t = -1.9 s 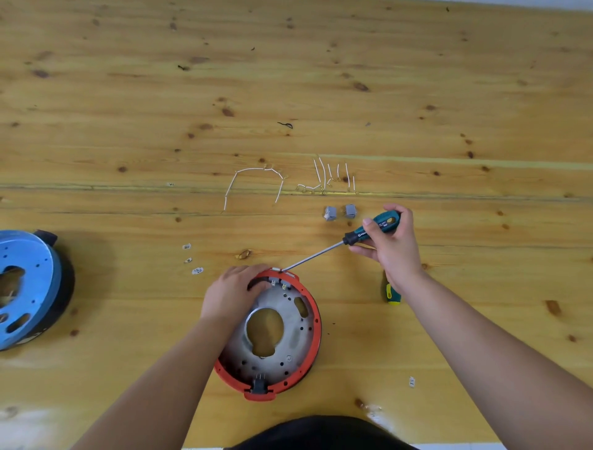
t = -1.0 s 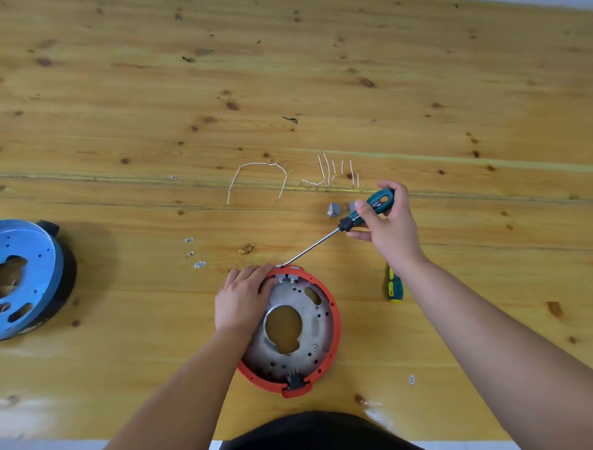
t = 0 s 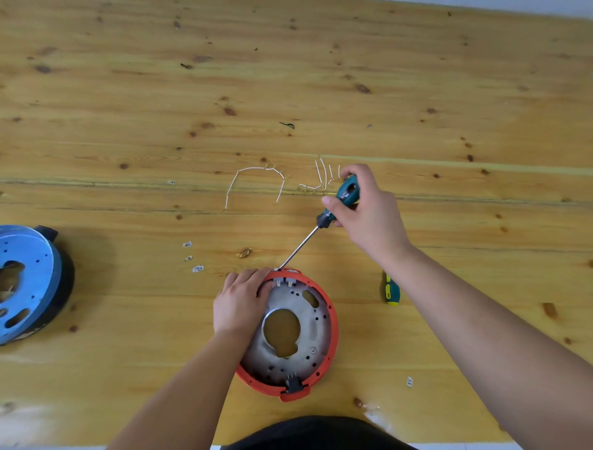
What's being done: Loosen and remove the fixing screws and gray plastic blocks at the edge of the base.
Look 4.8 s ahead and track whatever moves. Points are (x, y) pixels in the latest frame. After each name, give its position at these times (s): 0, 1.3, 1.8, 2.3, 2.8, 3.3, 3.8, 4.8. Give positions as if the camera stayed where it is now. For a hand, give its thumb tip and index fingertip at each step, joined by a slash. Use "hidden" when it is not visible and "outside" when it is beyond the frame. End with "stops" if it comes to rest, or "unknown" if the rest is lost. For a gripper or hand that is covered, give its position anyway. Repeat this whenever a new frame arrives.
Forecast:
round base with red rim: (285, 334) (286, 334) (276, 338) (264, 345) stops
teal-handled screwdriver: (323, 221) (296, 284) (342, 245) (351, 257) (348, 253) (343, 250) (355, 284) (352, 309)
left hand: (270, 282)/(268, 270) (268, 278)/(268, 275) (267, 280)/(266, 275) (264, 287)/(264, 279) stops
right hand: (326, 196)/(340, 178) (301, 288)/(310, 279) (356, 236)/(367, 223) (372, 247)/(379, 240) (370, 248)/(361, 242) (351, 247)/(346, 247) (362, 287)/(358, 282) (359, 314)/(355, 306)

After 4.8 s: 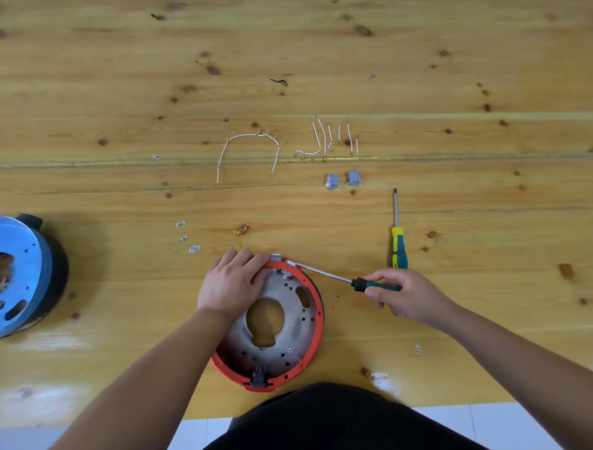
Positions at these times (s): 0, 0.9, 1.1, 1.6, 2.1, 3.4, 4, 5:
round base with red rim: (266, 324) (252, 327) (252, 326) (252, 326) (253, 326) (254, 326) (251, 330) (256, 324)
teal-handled screwdriver: (358, 284) (372, 276) (369, 273) (366, 302) (358, 310) (359, 322) (343, 319) (344, 284)
gray plastic block: (275, 257) (275, 257) (275, 257) (275, 257) (275, 257) (289, 268) (291, 255) (267, 211)
left hand: (265, 267)/(262, 260) (273, 273)/(276, 261) (271, 272)/(274, 261) (270, 271)/(272, 260) (270, 271)/(271, 261) (270, 270)/(271, 261) (264, 274)/(272, 268) (255, 261)/(264, 255)
right hand: (365, 289)/(360, 281) (379, 272)/(373, 271) (377, 268)/(371, 270) (375, 304)/(368, 299) (366, 316)/(360, 309) (357, 319)/(365, 342) (340, 316)/(343, 342) (340, 285)/(354, 281)

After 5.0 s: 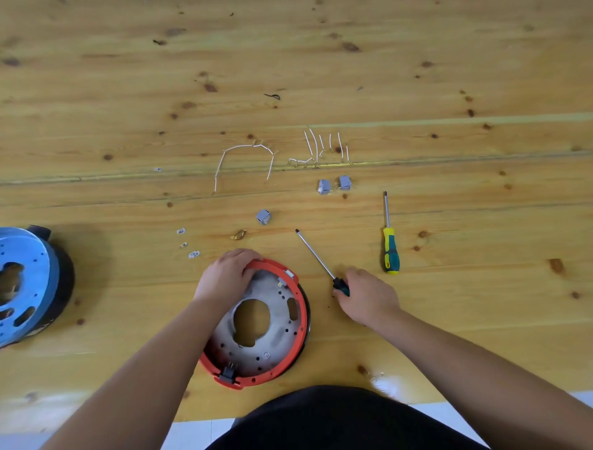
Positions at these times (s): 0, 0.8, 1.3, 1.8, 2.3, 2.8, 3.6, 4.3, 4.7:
round base with red rim: (253, 323) (249, 320) (248, 319) (248, 319) (248, 318) (255, 315) (265, 312) stops
teal-handled screwdriver: (338, 283) (335, 285) (335, 285) (335, 285) (335, 285) (333, 282) (317, 267) (322, 228) (333, 219)
gray plastic block: (263, 216) (263, 216) (262, 219) (304, 184) stops
left hand: (252, 264)/(260, 258) (248, 261)/(250, 256) (248, 261)/(250, 257) (248, 261)/(251, 256) (249, 262)/(251, 257) (248, 259)/(245, 252) (238, 236)/(247, 237) (247, 256)/(246, 258) (245, 257)/(248, 247)
right hand: (335, 285)/(348, 281) (274, 225)/(283, 210) (262, 224)/(265, 213) (303, 189)/(300, 177) (308, 197)/(304, 169) (324, 280)/(336, 260) (320, 273)/(314, 265) (329, 211)/(335, 213) (343, 200)/(367, 188)

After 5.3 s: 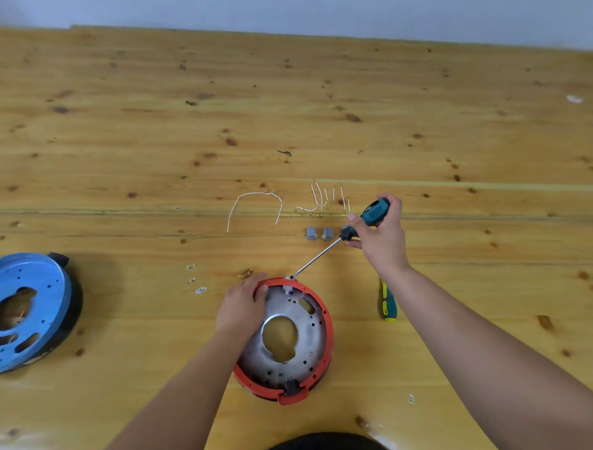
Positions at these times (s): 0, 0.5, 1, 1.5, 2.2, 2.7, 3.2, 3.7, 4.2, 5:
round base with red rim: (282, 340) (283, 339) (283, 340) (282, 340) (283, 340) (283, 342) (270, 355) stops
teal-handled screwdriver: (347, 233) (339, 231) (297, 230) (290, 250) (308, 282) (347, 243) (355, 263) (360, 276) (362, 300) (352, 335)
left hand: (262, 285)/(266, 273) (277, 287)/(277, 273) (280, 284)/(277, 276) (281, 284)/(278, 278) (277, 283)/(278, 282) (279, 286)/(279, 280) (276, 297)/(273, 292) (277, 298)/(275, 290) (275, 300)/(273, 290) (273, 300)/(266, 296)
right hand: (352, 215)/(375, 196) (343, 212)/(364, 190) (285, 215)/(299, 187) (275, 252)/(283, 223) (294, 284)/(302, 268) (350, 229)/(372, 209) (363, 254)/(386, 239) (375, 268)/(381, 264) (377, 303)/(367, 313) (354, 341)/(347, 343)

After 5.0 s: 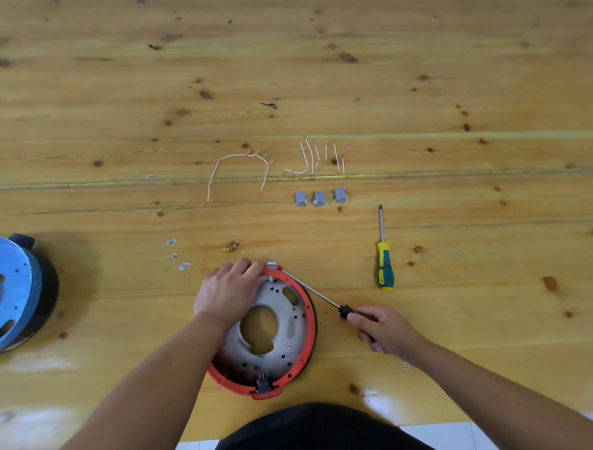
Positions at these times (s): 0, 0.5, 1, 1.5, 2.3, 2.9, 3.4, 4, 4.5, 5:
round base with red rim: (261, 331) (256, 336) (240, 339) (237, 331) (226, 287) stops
teal-handled screwdriver: (345, 311) (340, 299) (350, 300) (341, 306) (357, 317) (360, 318) (358, 306) (322, 248) (282, 234) (297, 239)
gray plastic block: (271, 266) (271, 266) (271, 266) (277, 285) (277, 312) stops
left hand: (261, 275)/(253, 271) (262, 279)/(256, 273) (256, 288)/(253, 281) (286, 290)/(271, 289) (267, 326)/(281, 308) (272, 322)/(270, 312) stops
right hand: (348, 315)/(341, 316) (344, 302)/(338, 304) (356, 302)/(350, 304) (347, 302)/(342, 300) (369, 314)/(369, 311) (375, 315)/(374, 313) (373, 300)/(369, 294) (330, 205)/(342, 208) (269, 188)/(288, 187) (291, 193)/(309, 194)

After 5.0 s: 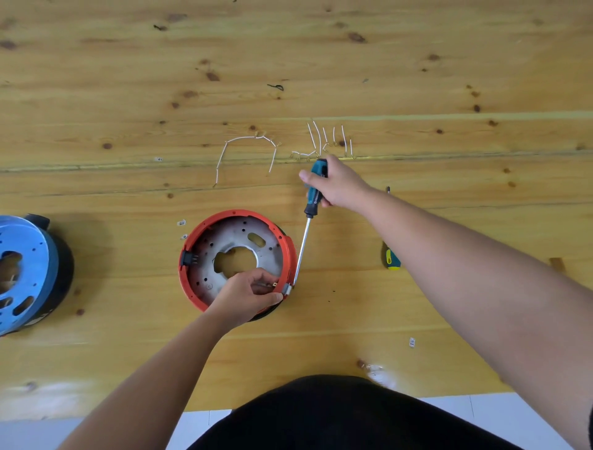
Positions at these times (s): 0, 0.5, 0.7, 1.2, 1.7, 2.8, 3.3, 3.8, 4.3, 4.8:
round base with red rim: (237, 264) (236, 275) (239, 274) (238, 274) (237, 274) (240, 275) stops
teal-handled screwdriver: (310, 212) (335, 260) (334, 263) (342, 268) stops
gray plastic block: (287, 289) (292, 272) (295, 269) (295, 269) (295, 268) (310, 261) (307, 230) (308, 206) (289, 179) (289, 182)
left hand: (282, 297)/(280, 287) (289, 280)/(284, 272) (292, 275)/(287, 267) (280, 268)/(286, 268) (280, 265)/(286, 275) (276, 265)/(280, 259) (298, 225)/(300, 223) (274, 210)/(273, 205) (261, 222)/(258, 221) (262, 223)/(258, 221)
right hand: (300, 172)/(317, 174) (333, 235)/(341, 215) (326, 241)/(341, 221) (297, 279)/(294, 257) (296, 273)/(299, 266) (313, 271)/(311, 261) (304, 234)/(306, 216) (302, 215)/(302, 200) (284, 185)/(285, 172) (291, 191)/(291, 170)

